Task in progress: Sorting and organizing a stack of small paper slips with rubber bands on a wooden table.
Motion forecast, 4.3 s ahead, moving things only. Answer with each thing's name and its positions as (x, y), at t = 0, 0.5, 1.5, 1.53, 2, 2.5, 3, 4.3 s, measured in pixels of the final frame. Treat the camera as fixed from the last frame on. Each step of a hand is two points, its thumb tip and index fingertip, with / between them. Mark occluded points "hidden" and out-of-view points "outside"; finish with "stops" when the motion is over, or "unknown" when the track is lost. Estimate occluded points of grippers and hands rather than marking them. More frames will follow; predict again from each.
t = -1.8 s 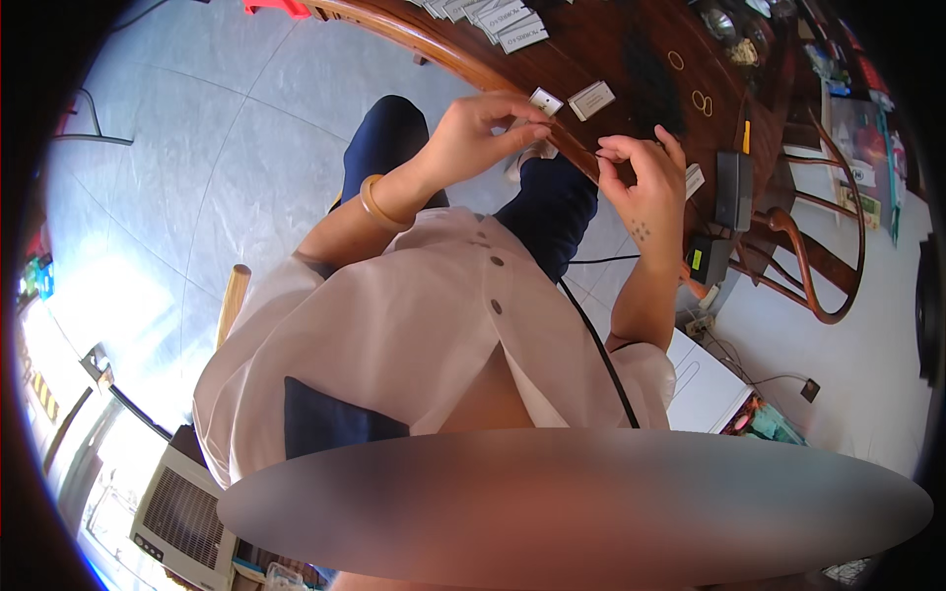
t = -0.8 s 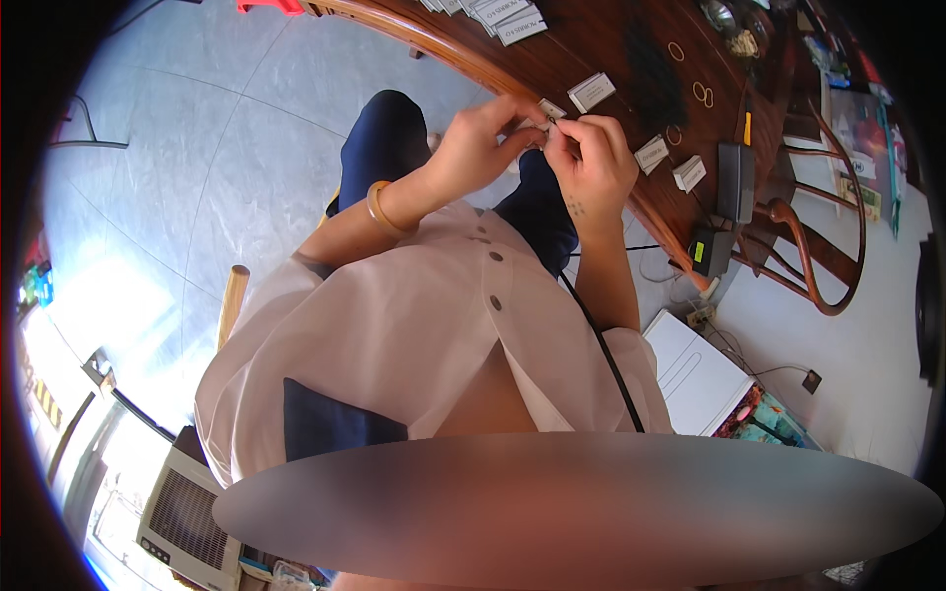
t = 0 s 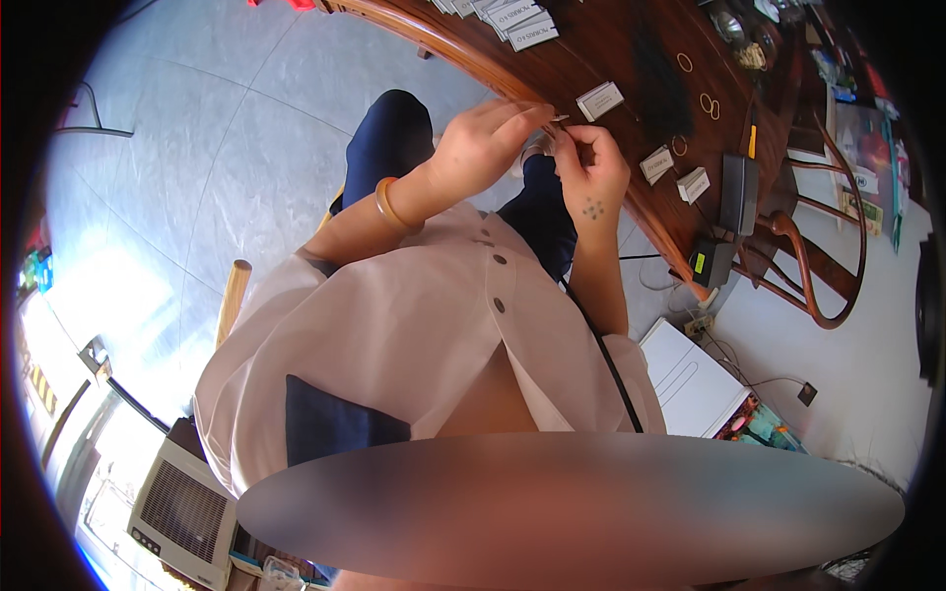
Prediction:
white paper tag (first): (556, 120) (549, 147) (535, 137) (537, 140) (532, 148) (531, 154) (533, 156) (548, 163)
thin black string (first): (560, 140) (560, 152) (555, 137) (559, 136) (571, 128) (574, 133) (603, 150) (566, 163)
left hand: (529, 123)/(546, 111) (539, 157)/(548, 137) (543, 151)/(552, 127) (543, 152)/(553, 127) (546, 138)/(551, 136) (543, 137)/(551, 145) (547, 152)/(552, 155) (547, 159)/(557, 151)
right hand: (554, 140)/(565, 136) (584, 133)/(571, 131) (560, 136)/(553, 130) (563, 135)/(563, 129) (561, 137)/(574, 127) (570, 145)/(578, 128) (617, 150)/(642, 134) (582, 161)/(563, 154)

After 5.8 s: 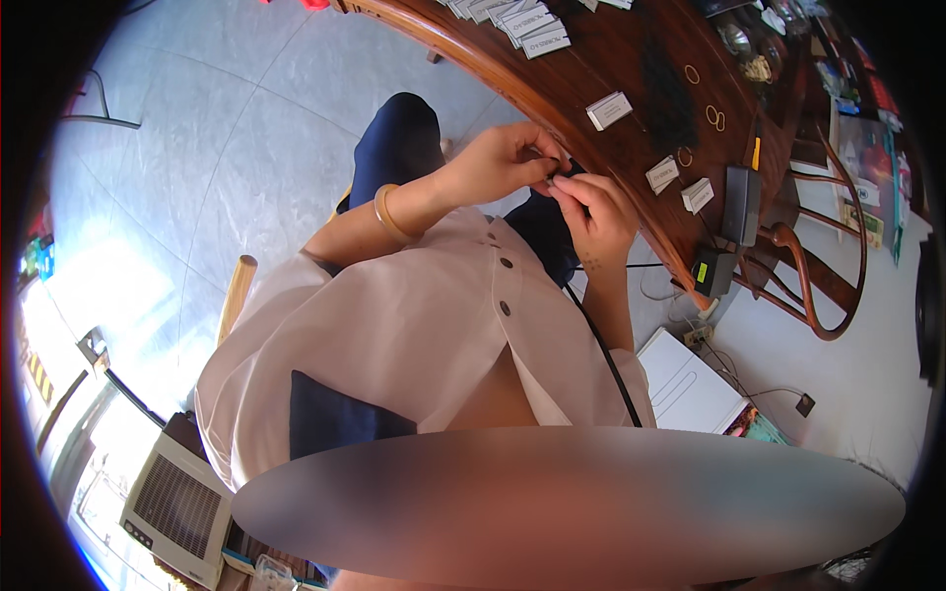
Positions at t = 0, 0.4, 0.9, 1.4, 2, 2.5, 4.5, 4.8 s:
white paper tag (first): hidden (537, 215) hidden hidden (552, 183) (547, 190) (552, 59) (552, 59)
thin black string (first): (553, 179) (565, 202) (569, 179) (572, 157) (584, 168) (579, 160) hidden hidden
left hand: (553, 164)/(559, 162) (557, 201)/(562, 205) (550, 164)/(559, 166) (550, 150)/(564, 155) (561, 168)/(568, 172) (564, 170)/(569, 175) (558, 139)/(568, 148) (552, 138)/(564, 145)
right hand: (557, 189)/(564, 179) (560, 213)/(574, 188) (556, 174)/(571, 167) (580, 159)/(587, 153) (598, 160)/(604, 154) (583, 159)/(581, 151) (646, 184)/(683, 171) (645, 186)/(683, 173)

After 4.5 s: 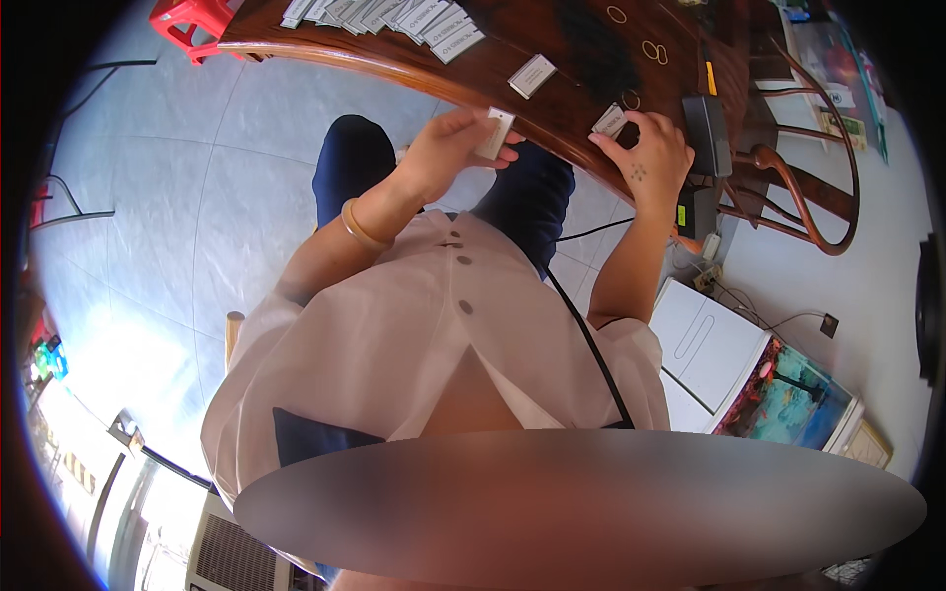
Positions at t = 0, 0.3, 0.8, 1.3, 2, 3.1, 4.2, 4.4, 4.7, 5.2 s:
white paper tag (second): (494, 133) (490, 130) (492, 129) (502, 137) hidden (489, 91) (489, 91) (489, 91) (491, 102) (493, 98)
small printed paper slip: (609, 121) (609, 121) (614, 123) (506, 143) (520, 149) (476, 111) (493, 133) (494, 130) (493, 110) hidden
left hand: (489, 120)/(503, 125) (483, 120)/(499, 123) (487, 120)/(505, 117) (507, 133)/(521, 141) (512, 150)/(521, 147) (503, 128)/(500, 102) (488, 118)/(497, 113) (493, 121)/(503, 116) (491, 122)/(485, 92) (480, 117)/(485, 93)
right hand: (599, 138)/(634, 115) (598, 141)/(635, 117) (598, 141)/(637, 114) (503, 162)/(520, 120) (538, 143)/(544, 139) (597, 94)/(595, 86) (506, 123)/(507, 109) (519, 122)/(522, 116) (511, 113)/(517, 114) (506, 108)/(512, 106)

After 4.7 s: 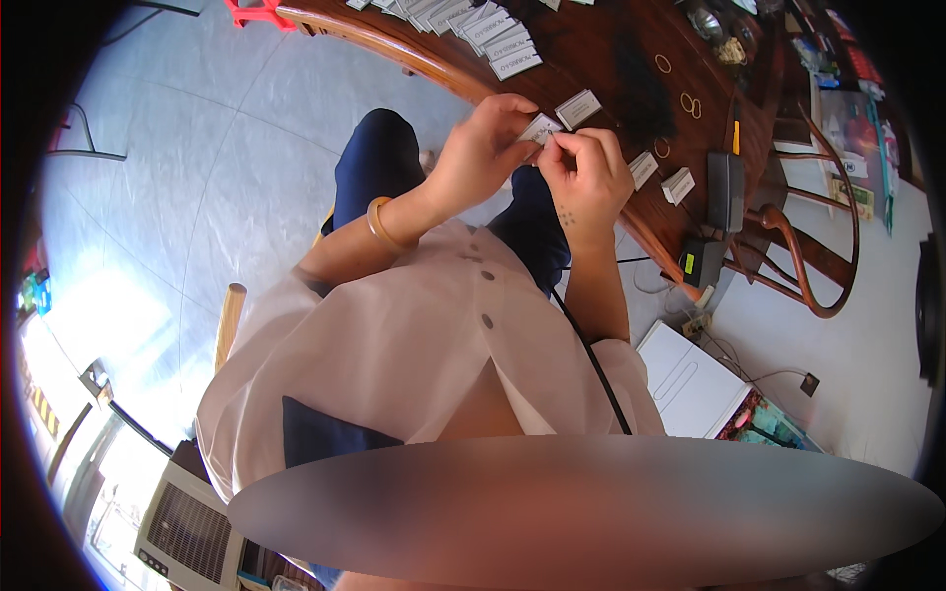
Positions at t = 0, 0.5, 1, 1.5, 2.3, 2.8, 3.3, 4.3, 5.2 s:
white paper tag (second): (542, 127) (545, 124) (544, 124) (540, 125) (535, 149) (527, 146) (524, 156) (508, 174) (518, 158)
small printed paper slip: (538, 134) hidden hidden hidden (537, 152) (529, 149) (525, 163) (510, 177) (521, 165)
thin black string (second): (551, 133) (550, 124) hidden hidden (546, 148) (537, 156) (551, 142) (535, 155) (562, 151)
left hand: (533, 145)/(534, 115) (523, 138)/(535, 117) (513, 145)/(534, 128) (506, 135)/(526, 124) (528, 161)/(534, 138) (530, 153)/(535, 127) (532, 154)/(541, 147) (525, 155)/(535, 162) (523, 152)/(531, 156)
right hand: (554, 141)/(562, 143) (551, 135)/(558, 135) (545, 136)/(551, 133) (538, 136)/(535, 137) (562, 141)/(572, 128) (546, 144)/(541, 134) (549, 148)/(556, 134) (545, 160)/(553, 141) (580, 153)/(572, 133)

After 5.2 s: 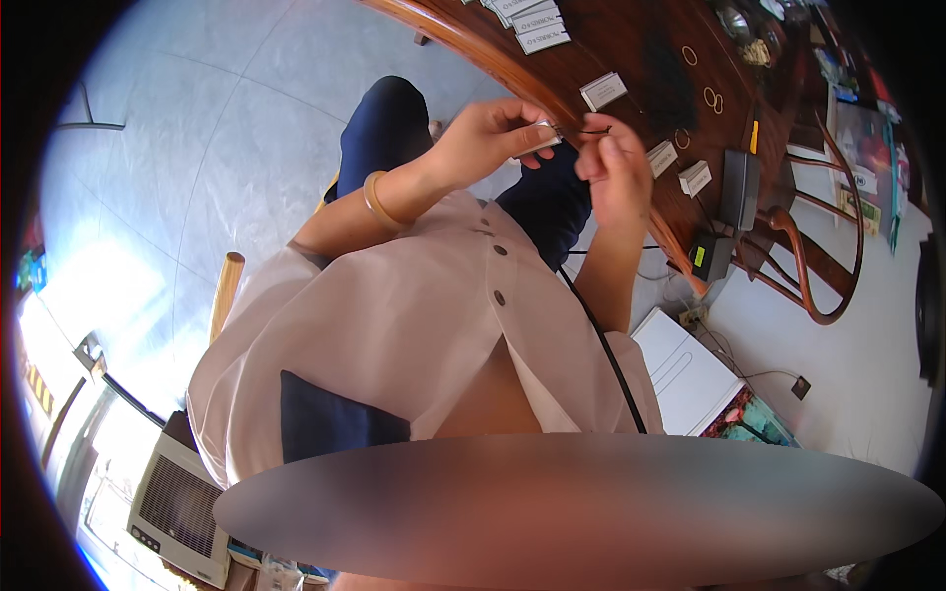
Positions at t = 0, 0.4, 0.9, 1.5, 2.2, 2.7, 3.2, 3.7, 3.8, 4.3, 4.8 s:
white paper tag (second): (542, 136) (545, 138) (547, 140) (552, 140) hidden hidden (537, 176) (542, 165) (543, 163) (549, 152) hidden
thin black string (second): (585, 133) (591, 136) (579, 133) (602, 136) (575, 148) (544, 154) (558, 164) hidden hidden hidden (575, 141)
left hand: (547, 130)/(553, 135) (544, 137)/(558, 129) (547, 142)/(557, 132) (544, 149)/(549, 135) (545, 151)/(557, 147) (543, 139)/(550, 139) (548, 162)/(555, 166) (549, 144)/(555, 142) (547, 142)/(556, 142) (544, 134)/(559, 132) (549, 145)/(564, 144)
right hand: (604, 137)/(597, 116) (620, 124)/(603, 121) (584, 140)/(568, 136) (597, 131)/(596, 126) (590, 146)/(594, 140) (552, 161)/(557, 155) (555, 169)/(570, 155) (553, 153)/(566, 142) (558, 149)/(570, 143) (564, 145)/(569, 138) (590, 141)/(597, 132)

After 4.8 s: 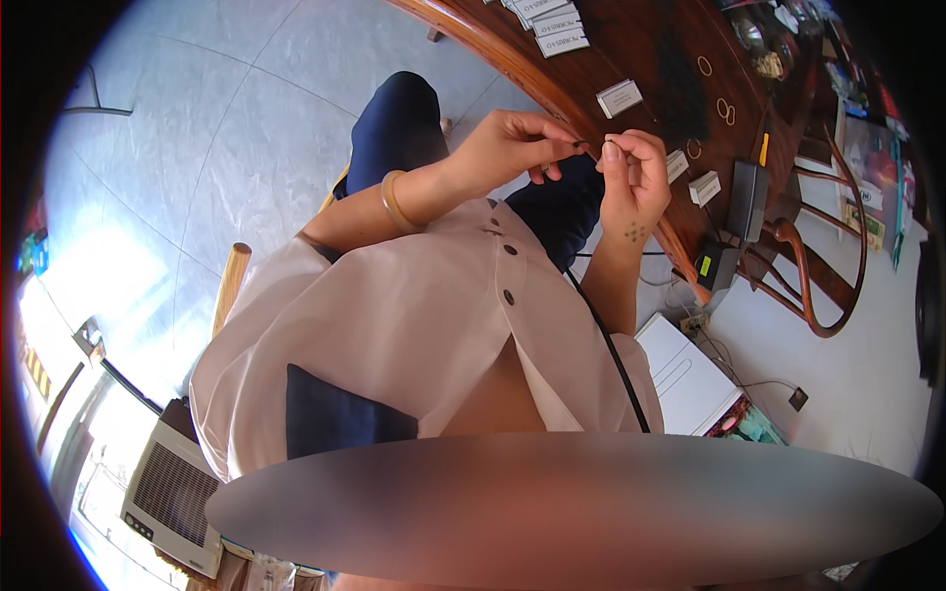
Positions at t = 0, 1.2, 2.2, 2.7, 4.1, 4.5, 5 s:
white paper tag (second): hidden hidden (548, 174) hidden hidden hidden (579, 70)
thin black string (second): (590, 146) (583, 140) (578, 139) (602, 164) hidden (593, 132) hidden
left hand: (563, 149)/(579, 148) (559, 148)/(567, 151) (556, 158)/(566, 165) (561, 166)/(566, 173) (562, 145)/(576, 144) (559, 152)/(569, 152) (580, 58)/(599, 47)
right hand: (605, 147)/(612, 138) (571, 152)/(574, 134) (558, 171)/(562, 135) (571, 169)/(576, 156) (585, 137)/(579, 132) (602, 130)/(591, 127) (604, 109)/(643, 91)

